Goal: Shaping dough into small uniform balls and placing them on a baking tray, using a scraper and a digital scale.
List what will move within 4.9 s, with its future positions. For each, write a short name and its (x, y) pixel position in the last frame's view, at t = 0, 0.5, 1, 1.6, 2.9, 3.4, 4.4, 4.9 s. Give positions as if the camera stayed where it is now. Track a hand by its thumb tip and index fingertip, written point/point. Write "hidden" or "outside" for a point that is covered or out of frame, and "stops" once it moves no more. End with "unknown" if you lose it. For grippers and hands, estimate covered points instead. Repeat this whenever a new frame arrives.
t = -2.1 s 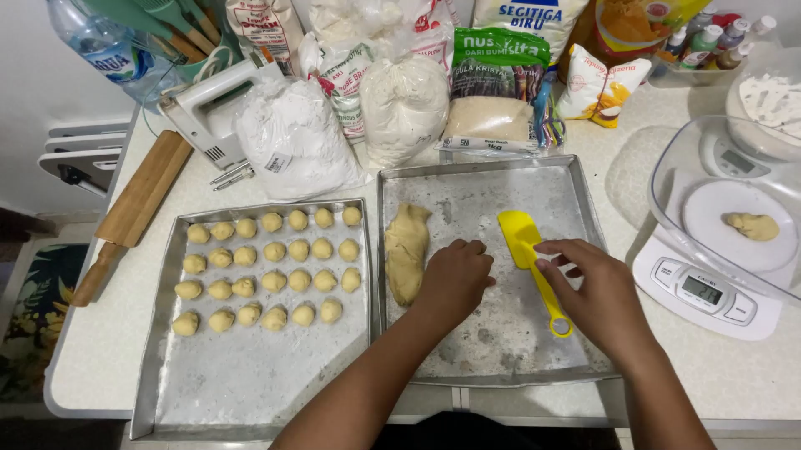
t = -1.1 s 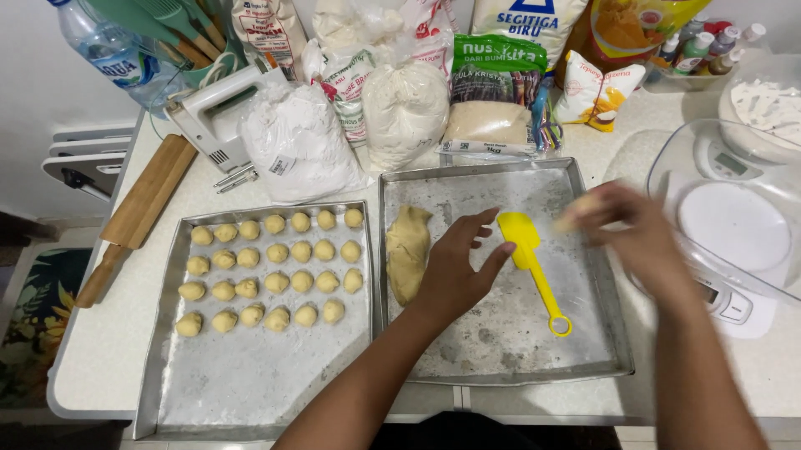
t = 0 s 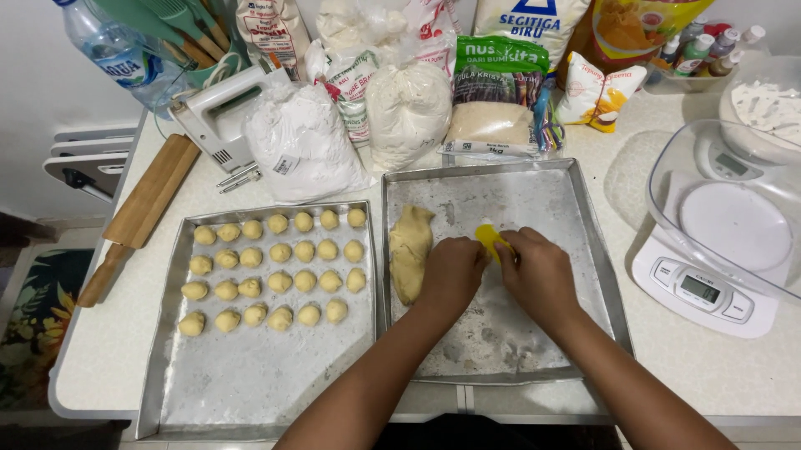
yellow plastic spatula: (496, 250) (471, 230) (526, 272) (526, 272) (514, 264) (560, 259) (551, 256) (551, 256)
small dough portion: hidden hidden (494, 237) (743, 214) (745, 232) (745, 232) (745, 232) (740, 208)
left hand: (481, 259)/(481, 260) (475, 265)/(474, 266) (494, 240)/(497, 221) (470, 261)/(480, 246) (458, 263)/(470, 242) (458, 265)/(464, 247) (469, 254)/(462, 260) (467, 256)/(466, 259)
right hand: (500, 246)/(498, 241) (481, 231)/(476, 229) (516, 223)/(514, 215) (759, 201)/(763, 205) (510, 276)/(516, 243) (554, 249)/(571, 211) (512, 243)/(507, 227) (720, 219)/(736, 195)

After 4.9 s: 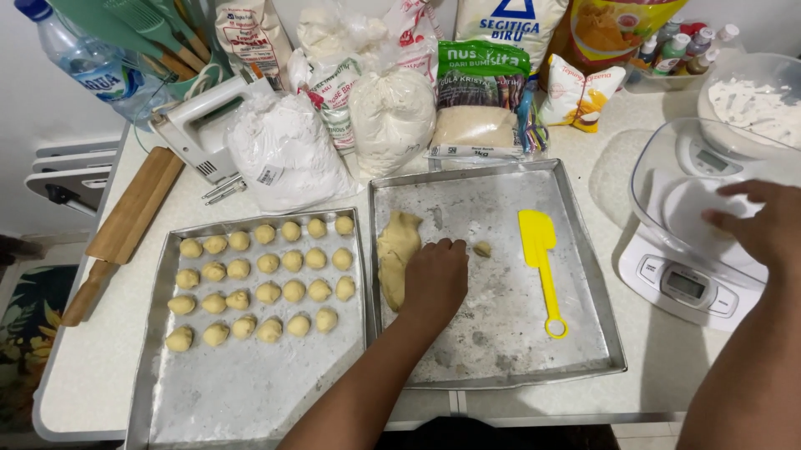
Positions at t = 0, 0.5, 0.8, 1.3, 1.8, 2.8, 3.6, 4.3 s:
yellow plastic spatula: (542, 262) (542, 262) (542, 262) (531, 263) (507, 246) (512, 262) (517, 237) (517, 237)
small dough portion: (723, 203) (719, 184) (627, 215) (488, 263) (487, 266) (474, 246) (463, 234) (451, 221)
left hand: (458, 259)/(456, 262) (464, 282)/(481, 263) (447, 260)/(450, 232) (484, 272)/(485, 261) (482, 270)/(485, 265) (465, 257)/(468, 243) (420, 224)/(423, 208) (458, 231)/(446, 221)
right hand: (705, 214)/(720, 190) (714, 180)/(726, 174) (492, 262)/(497, 255) (523, 248)/(544, 234) (509, 251)/(510, 235) (515, 267)/(510, 253) (493, 257)/(484, 247) (444, 231)/(446, 214)

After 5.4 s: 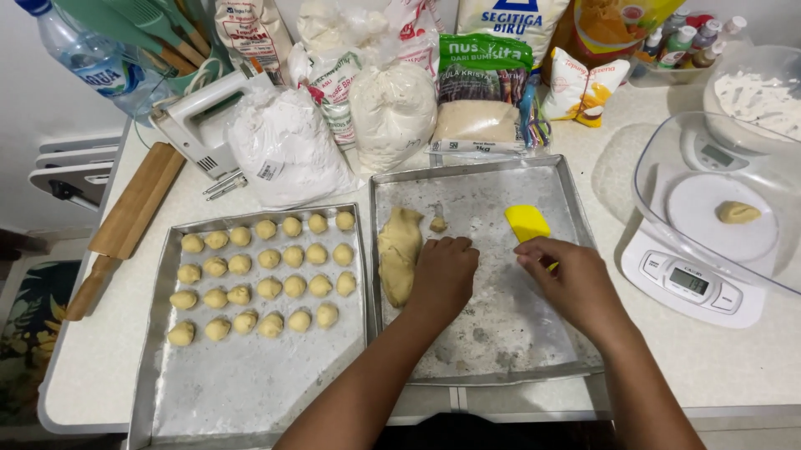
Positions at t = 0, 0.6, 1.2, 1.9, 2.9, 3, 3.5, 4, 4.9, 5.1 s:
yellow plastic spatula: (536, 240) (536, 240) (536, 240) (536, 240) (531, 241) (527, 248) (505, 246) (510, 240) stops
small dough portion: (737, 212) (737, 212) (737, 212) (742, 190) (498, 261) (499, 260) hidden hidden hidden (722, 216)
left hand: (465, 268)/(471, 264) (463, 269)/(470, 266) (465, 265)/(472, 262) (462, 254)/(477, 234) (497, 264)/(499, 260) (497, 268)/(499, 263) (491, 273)/(493, 268) (491, 257)/(493, 247) (482, 268)/(486, 257) (479, 267)/(480, 264)
right hand: (525, 261)/(518, 252) (516, 268)/(509, 262) (538, 256)/(533, 247) (727, 197)/(743, 181) (532, 248)/(532, 222) (531, 252)/(530, 232) (519, 262)/(510, 251) (514, 247)/(521, 224) (644, 185)/(643, 179) (517, 248)/(515, 247)

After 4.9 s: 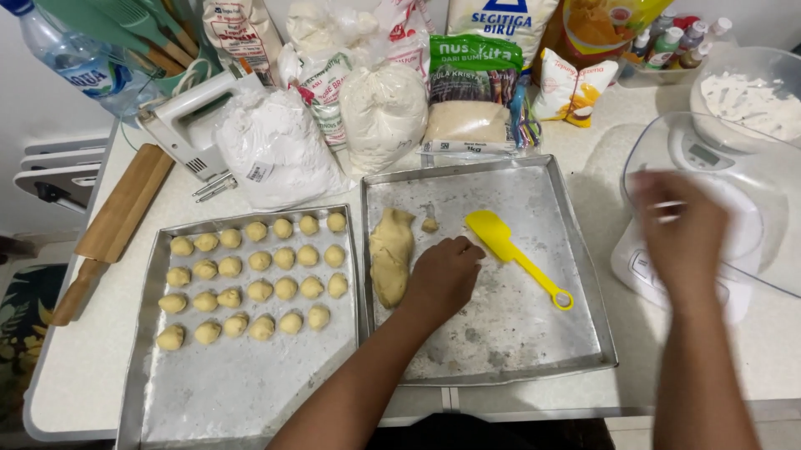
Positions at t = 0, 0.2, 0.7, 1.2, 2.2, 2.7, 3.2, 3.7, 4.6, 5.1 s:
small dough portion: hidden (711, 215) (711, 215) (711, 215) (635, 166) (480, 222) (476, 219) (482, 225) (481, 218) (490, 216)
left hand: (475, 268)/(479, 257) (472, 266)/(474, 263) (469, 266)/(469, 269) (466, 267)/(466, 271) (475, 235)/(481, 215) (490, 232)/(473, 221) (467, 214)/(468, 224) (466, 218)/(464, 211) (477, 230)/(476, 227) (478, 230)/(480, 221)
right hand: (635, 185)/(634, 178) (510, 248)/(508, 246) (508, 251)/(503, 249) (508, 251)/(503, 251) (626, 178)/(642, 161) (484, 227)/(480, 216) (473, 236)/(469, 203) (485, 226)/(481, 215) (498, 211)/(504, 199) (490, 225)/(490, 207)

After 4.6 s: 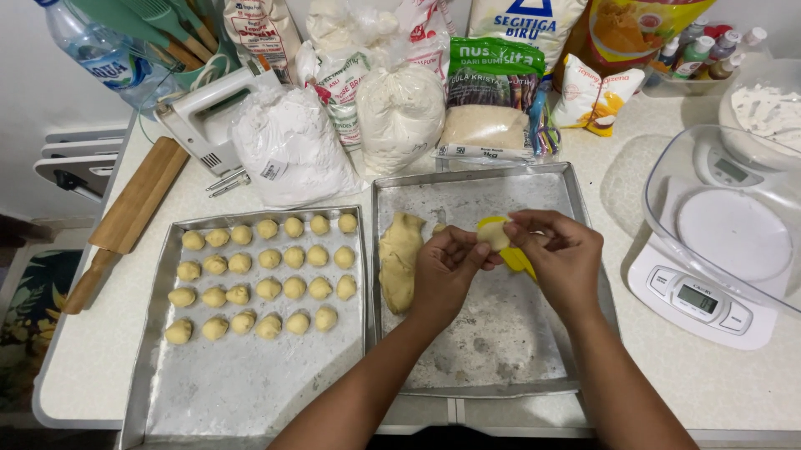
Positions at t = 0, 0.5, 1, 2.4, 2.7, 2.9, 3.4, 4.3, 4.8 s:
small dough portion: (493, 236) (503, 235) (492, 245) (492, 247) (487, 239) (483, 237) (490, 246) (497, 236) (471, 234)
left hand: (487, 245)/(487, 241) (489, 245)/(492, 236) (493, 247)/(485, 246) (476, 234)/(487, 257) (504, 257)/(487, 225) (495, 250)/(479, 219) (496, 257)/(480, 236) (498, 253)/(482, 222) (470, 241)/(472, 224)
right hand: (510, 227)/(517, 215) (502, 241)/(502, 223) (504, 236)/(506, 225) (489, 253)/(485, 242) (497, 244)/(491, 240) (491, 253)/(483, 240) (497, 253)/(503, 237) (500, 239)/(503, 235) (486, 246)/(479, 237)

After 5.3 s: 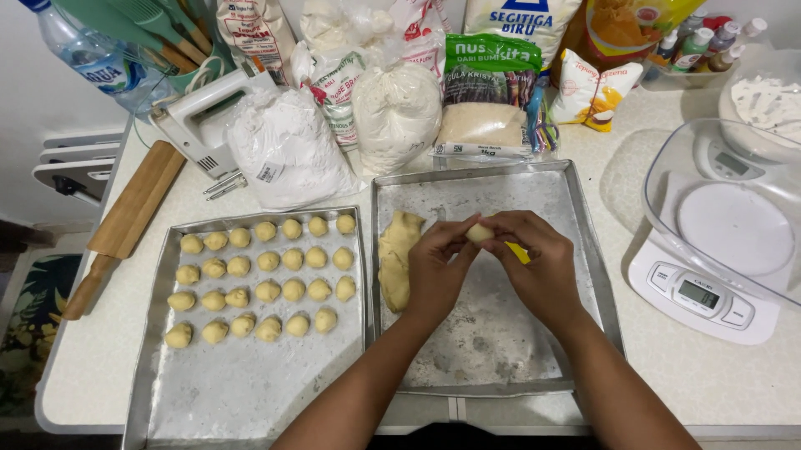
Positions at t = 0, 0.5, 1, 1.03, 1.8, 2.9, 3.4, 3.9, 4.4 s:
small dough portion: (479, 233) (487, 232) (378, 306) (367, 313) (340, 326) stops
large dough lump: (397, 259) (397, 259) (397, 259) (397, 259) (397, 259) (412, 235) (428, 239) (453, 264) (471, 264)
left hand: (482, 240)/(479, 215) (479, 238)/(477, 208) (298, 350)/(307, 314) (298, 349)/(307, 314) (312, 347)/(303, 311) (417, 262)/(393, 218) (424, 255)/(412, 213) (454, 276)/(436, 224) (507, 297)/(469, 218)
right hand: (486, 239)/(482, 218) (492, 236)/(492, 217) (379, 316)/(376, 287) (369, 323)/(364, 295) (345, 332)/(339, 313) (444, 231)/(444, 218) (447, 235)/(447, 222) (459, 230)/(439, 205) (476, 240)/(465, 238)

